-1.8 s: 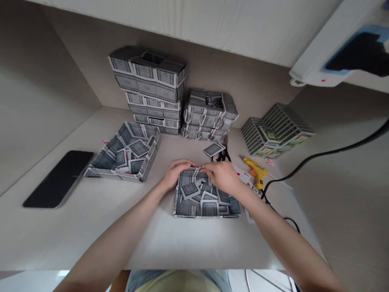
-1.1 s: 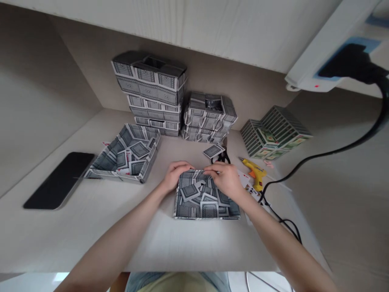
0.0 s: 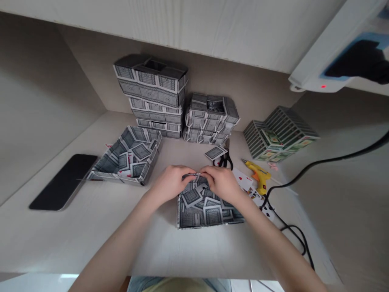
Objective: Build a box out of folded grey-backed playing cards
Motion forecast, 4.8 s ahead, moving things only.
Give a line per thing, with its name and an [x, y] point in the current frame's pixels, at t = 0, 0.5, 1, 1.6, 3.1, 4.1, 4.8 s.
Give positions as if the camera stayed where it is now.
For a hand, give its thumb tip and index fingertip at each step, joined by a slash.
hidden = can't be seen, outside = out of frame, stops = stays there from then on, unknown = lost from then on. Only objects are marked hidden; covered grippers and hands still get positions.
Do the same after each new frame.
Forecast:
open box of grey playing cards: [208, 203] [208, 204] [209, 205] [208, 204] [208, 210] [211, 175] [212, 177]
left hand: [195, 177]/[199, 175] [196, 181]/[197, 181] [196, 178]/[194, 181] [194, 176]/[191, 180] [201, 183]/[196, 182] [194, 166]/[190, 174] [191, 168]/[195, 172]
right hand: [204, 175]/[200, 175] [207, 181]/[206, 181] [208, 180]/[207, 180] [210, 178]/[210, 181] [213, 181]/[208, 183] [237, 181]/[212, 174] [227, 181]/[212, 177]

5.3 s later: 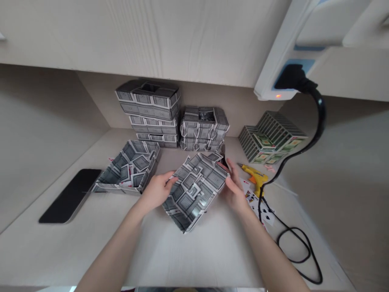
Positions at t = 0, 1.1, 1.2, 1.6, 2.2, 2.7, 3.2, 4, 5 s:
open box of grey playing cards: [195, 191] [196, 202] [195, 200] [199, 203] [187, 208] stops
folded grey-backed playing card: hidden [202, 192] [207, 181] [224, 170] [217, 176] [216, 182] [217, 182] [218, 181] [211, 181]
left hand: [179, 179]/[181, 180] [168, 166]/[181, 175] [171, 167]/[182, 174] [182, 182]/[188, 179] [194, 187]/[199, 181] [200, 184]/[204, 186] [200, 183]/[204, 184] [203, 184]/[202, 184] [200, 184]/[201, 184]
right hand: [228, 178]/[227, 162] [207, 194]/[200, 191] [213, 185]/[214, 182] [223, 175]/[223, 175] [221, 176]/[217, 174] [218, 184]/[217, 178] [220, 184]/[219, 178] [223, 184]/[219, 178] [213, 184]/[205, 180]

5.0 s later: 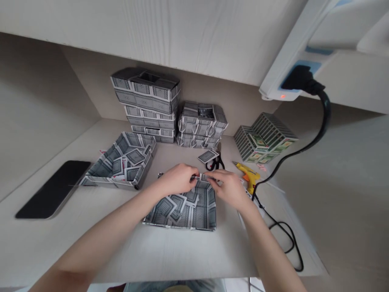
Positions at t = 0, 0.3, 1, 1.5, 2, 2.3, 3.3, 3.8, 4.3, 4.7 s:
folded grey-backed playing card: [208, 178] [206, 178] [205, 179] [205, 179] [204, 179] [204, 180] [203, 181] stops
left hand: [196, 180]/[197, 180] [195, 181]/[197, 179] [195, 179]/[195, 182] [194, 178]/[195, 182] [199, 179]/[194, 182] [196, 181]/[192, 184] [194, 182]/[191, 184] [194, 182]/[191, 184] [195, 181]/[192, 183] [189, 176]/[187, 182]

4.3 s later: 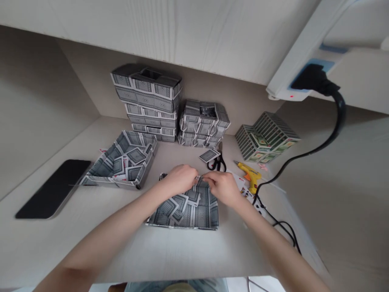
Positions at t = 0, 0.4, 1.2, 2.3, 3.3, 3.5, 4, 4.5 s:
open box of grey playing cards: [185, 204] [185, 202] [185, 202] [191, 207] [193, 206] [193, 206] [192, 206] [195, 206]
left hand: [197, 180]/[193, 183] [192, 176]/[189, 182] [193, 178]/[192, 181] [175, 173]/[181, 165] [174, 183]/[182, 165] [171, 179]/[174, 172] [170, 176]/[173, 179] [167, 167]/[176, 172]
right hand: [208, 180]/[202, 181] [205, 178]/[199, 179] [204, 178]/[198, 178] [184, 176]/[178, 175] [182, 178]/[176, 173] [183, 175]/[178, 174] [184, 177]/[178, 177] [186, 176]/[181, 176]

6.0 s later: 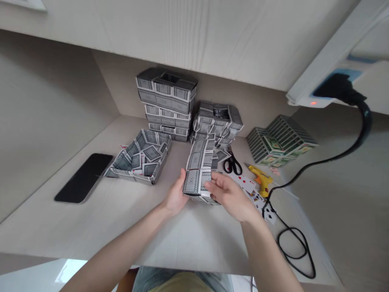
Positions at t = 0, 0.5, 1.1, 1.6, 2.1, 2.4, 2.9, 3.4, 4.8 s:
open box of grey playing cards: [204, 169] [205, 168] [207, 170] [209, 174] [209, 172] [211, 174] [212, 175] [209, 175] [209, 195]
left hand: [186, 169]/[203, 170] [186, 169]/[201, 167] [191, 176]/[198, 170] [193, 177]/[200, 171] [193, 175]/[200, 174] [193, 177]/[201, 177] [195, 181]/[199, 182] [186, 167]/[193, 167] [186, 175]/[191, 167]
right hand: [203, 185]/[195, 180] [200, 188]/[196, 186] [195, 190]/[190, 185] [194, 190]/[189, 183] [201, 180]/[198, 185] [202, 181]/[203, 196] [197, 182]/[195, 188] [192, 200]/[188, 197] [197, 169]/[192, 168]

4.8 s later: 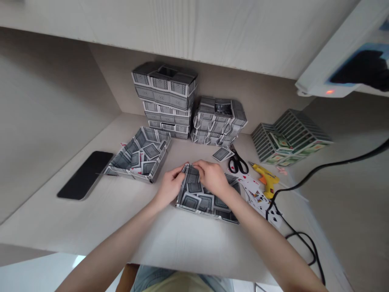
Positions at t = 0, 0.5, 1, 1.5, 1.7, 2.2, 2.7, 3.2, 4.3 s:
left hand: [185, 174]/[190, 165] [188, 171]/[193, 165] [187, 169]/[190, 161] [189, 171]/[194, 164] [190, 173]/[195, 165] [197, 167]/[202, 169] stops
right hand: [197, 167]/[192, 167] [194, 167]/[191, 167] [222, 167]/[217, 164] [226, 173]/[217, 172] [227, 173]/[216, 171] [219, 173]/[208, 171] [215, 171]/[207, 170] [208, 170]/[205, 172] [207, 171]/[203, 172]

